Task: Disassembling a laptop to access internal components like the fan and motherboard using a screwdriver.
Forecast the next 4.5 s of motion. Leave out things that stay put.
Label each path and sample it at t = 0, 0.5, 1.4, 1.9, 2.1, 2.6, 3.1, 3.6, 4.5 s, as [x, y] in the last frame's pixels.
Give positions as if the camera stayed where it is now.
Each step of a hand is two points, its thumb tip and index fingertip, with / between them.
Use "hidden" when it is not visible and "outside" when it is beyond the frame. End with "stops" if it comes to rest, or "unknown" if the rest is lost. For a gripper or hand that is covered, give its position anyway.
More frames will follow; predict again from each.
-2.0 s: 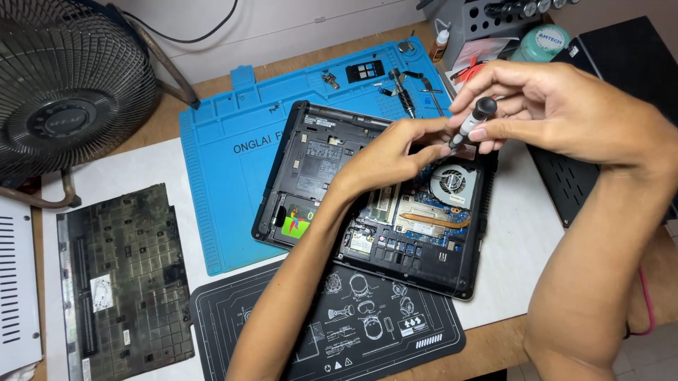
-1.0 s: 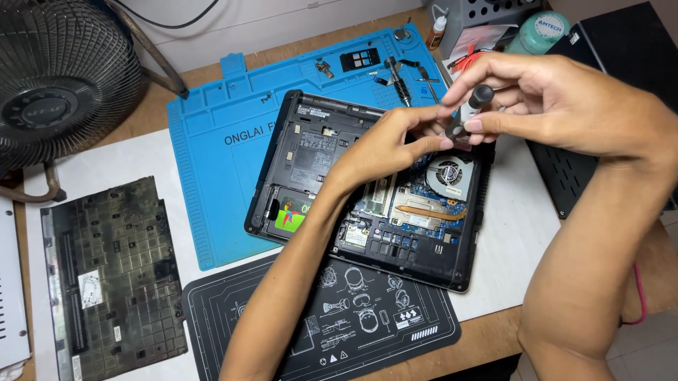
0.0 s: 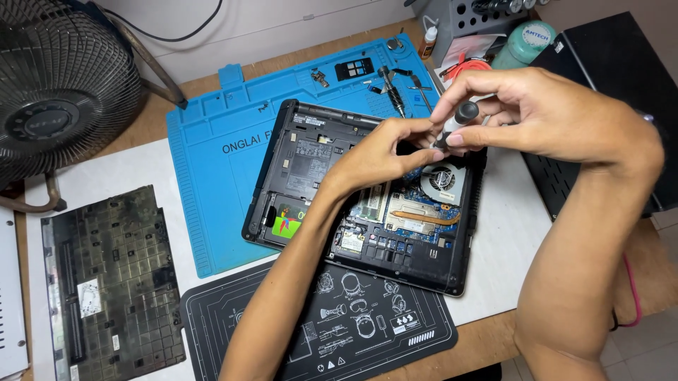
black and white precision screwdriver: [454, 125] [462, 126] [453, 125] [455, 125] [451, 126] [459, 109] [455, 80] [419, 73] [202, 217]
left hand: [446, 156]/[453, 152] [450, 157]/[461, 148] [453, 161]/[446, 149] [452, 159]/[441, 145] [446, 170]/[448, 144] [413, 172]/[415, 153] [407, 139]/[401, 143] [373, 139]/[371, 144] [232, 230]/[241, 220]
right hand: [454, 141]/[435, 125] [460, 143]/[442, 127] [447, 145]/[431, 140] [448, 144]/[431, 137] [448, 145]/[429, 125] [450, 133]/[439, 115] [448, 103]/[438, 69] [406, 87]/[412, 54] [195, 237]/[188, 215]

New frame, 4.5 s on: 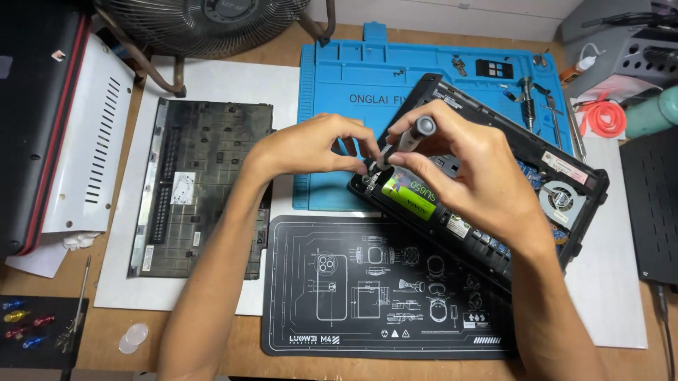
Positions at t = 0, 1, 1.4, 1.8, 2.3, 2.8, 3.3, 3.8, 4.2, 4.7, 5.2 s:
black and white precision screwdriver: [407, 143] [389, 153] [382, 142] [383, 155] [377, 162] [367, 170] [370, 151] [381, 149] [372, 149] [381, 150] [383, 148]
left hand: [367, 173]/[378, 167] [372, 175]/[368, 168] [368, 170]/[388, 163] [378, 176]/[390, 168] [372, 182]/[385, 177] [360, 198]/[381, 182] [361, 180]/[365, 179] [367, 183]/[370, 180] [364, 181]/[374, 180] [368, 180]/[372, 183] [366, 174]/[377, 178]
right hand: [390, 159]/[392, 137] [369, 172]/[392, 153] [382, 157]/[373, 123] [360, 171]/[384, 153] [361, 178]/[386, 161] [362, 180]/[377, 173] [364, 166]/[365, 154] [363, 166]/[365, 150] [366, 166]/[371, 149] [359, 171]/[386, 151] [364, 172]/[364, 141]

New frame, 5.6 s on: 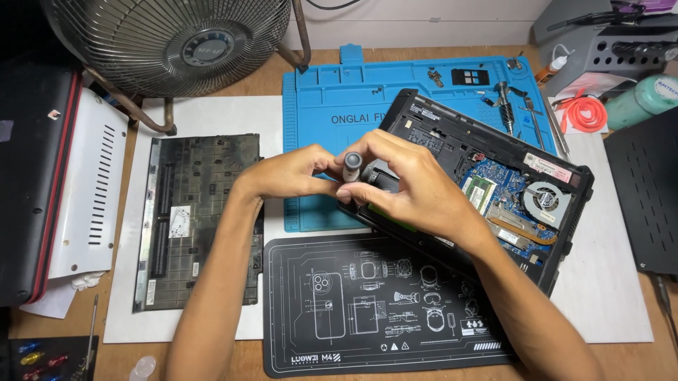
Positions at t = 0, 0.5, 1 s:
black and white precision screwdriver: [352, 169] [348, 163] [518, 99]
left hand: [352, 197]/[353, 202] [349, 197]/[354, 201] [410, 215]/[424, 169]
right hand: [337, 194]/[347, 172] [343, 174]/[349, 170] [495, 112]/[501, 99]

